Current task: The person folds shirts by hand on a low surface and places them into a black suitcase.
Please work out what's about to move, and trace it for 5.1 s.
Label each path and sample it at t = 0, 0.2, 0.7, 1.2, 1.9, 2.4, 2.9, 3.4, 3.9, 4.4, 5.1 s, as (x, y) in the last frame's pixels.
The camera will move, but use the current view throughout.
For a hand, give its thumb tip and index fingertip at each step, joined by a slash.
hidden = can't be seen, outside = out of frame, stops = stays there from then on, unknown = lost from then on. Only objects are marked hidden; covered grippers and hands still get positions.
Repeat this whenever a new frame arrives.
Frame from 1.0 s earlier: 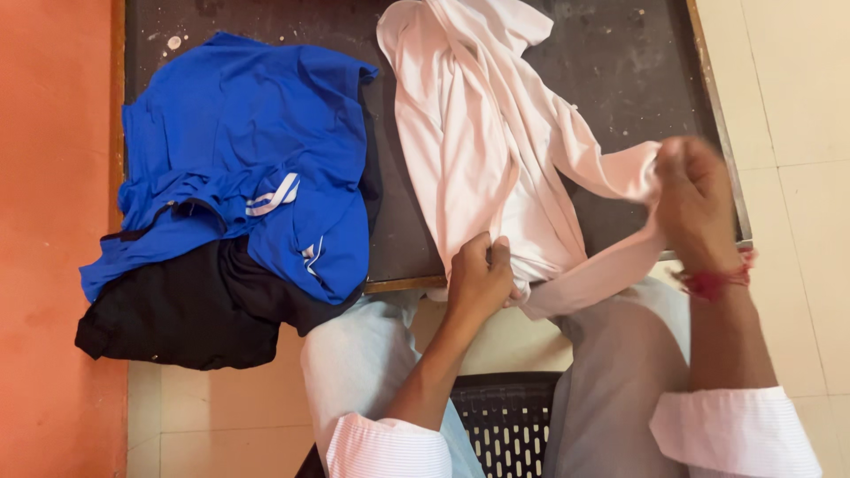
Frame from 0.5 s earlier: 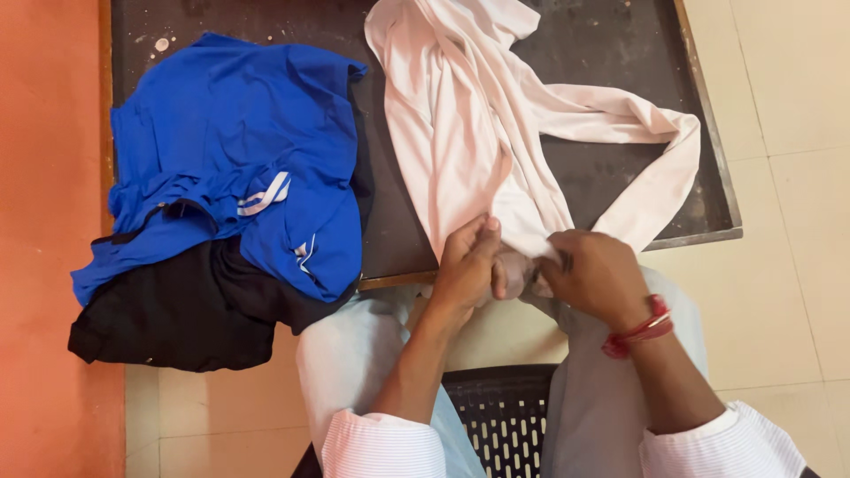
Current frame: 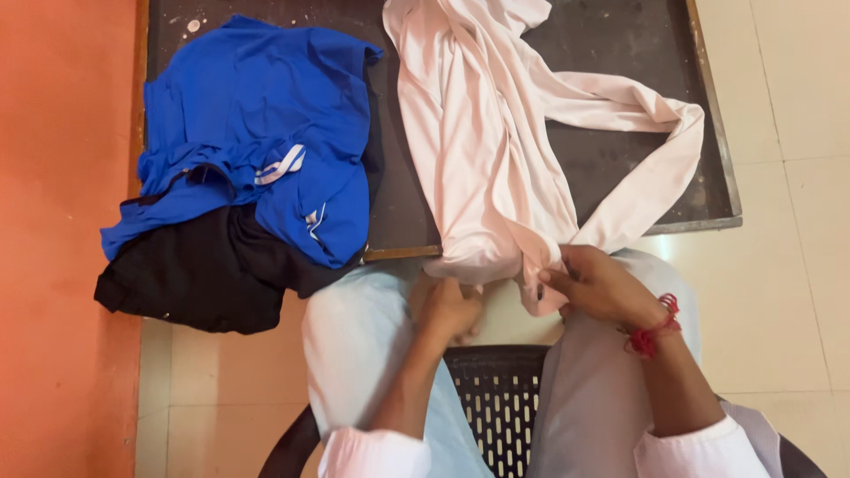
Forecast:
pale pink long-sleeved zip shirt: (486, 135) (489, 140) (493, 139) (513, 158) (504, 163) (501, 158) (501, 160) (496, 161) (498, 167) (495, 173) (491, 173)
left hand: (479, 286)/(476, 296) (486, 278)/(486, 279) (505, 290)/(506, 288) (511, 317)/(512, 312) (511, 335)/(514, 336) (507, 334)/(514, 339) (512, 343)/(510, 350) (509, 362)/(497, 364) (507, 341)/(506, 358) (517, 358)/(514, 376) (499, 340)/(496, 363)
right hand: (541, 271)/(548, 281) (536, 281)/(529, 279) (529, 307)/(519, 288) (536, 333)/(521, 318) (534, 350)/(527, 343) (531, 348)/(519, 341) (530, 345)/(520, 341) (527, 356)/(518, 352) (528, 354)/(525, 363) (528, 374)/(535, 396) (522, 389)/(540, 339)

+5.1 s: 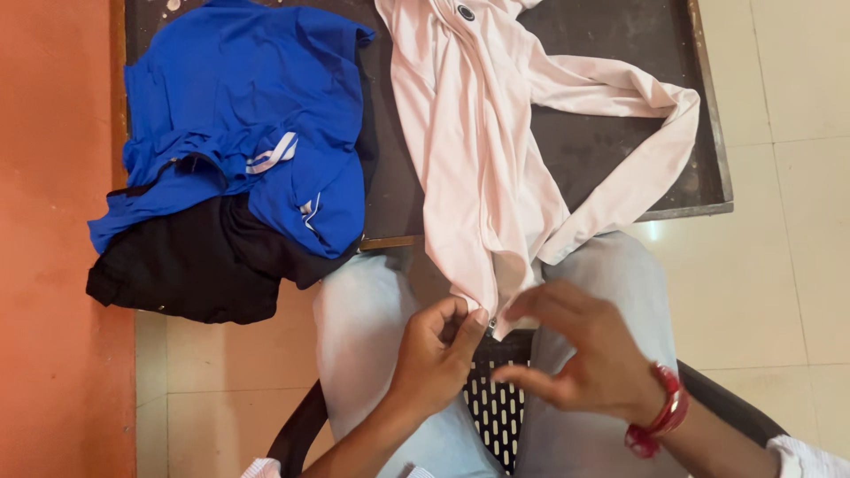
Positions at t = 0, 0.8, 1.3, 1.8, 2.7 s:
pale pink long-sleeved zip shirt: (478, 146) (472, 144) (482, 148) (487, 167) (475, 154)
left hand: (484, 312)/(481, 335) (490, 338)/(479, 350) (488, 371)/(457, 382) (467, 404)/(441, 402) (508, 393)/(492, 391)
right hand: (504, 356)/(523, 308) (515, 346)/(515, 336) (545, 298)/(540, 288) (551, 273)/(545, 264) (538, 189)/(539, 193)

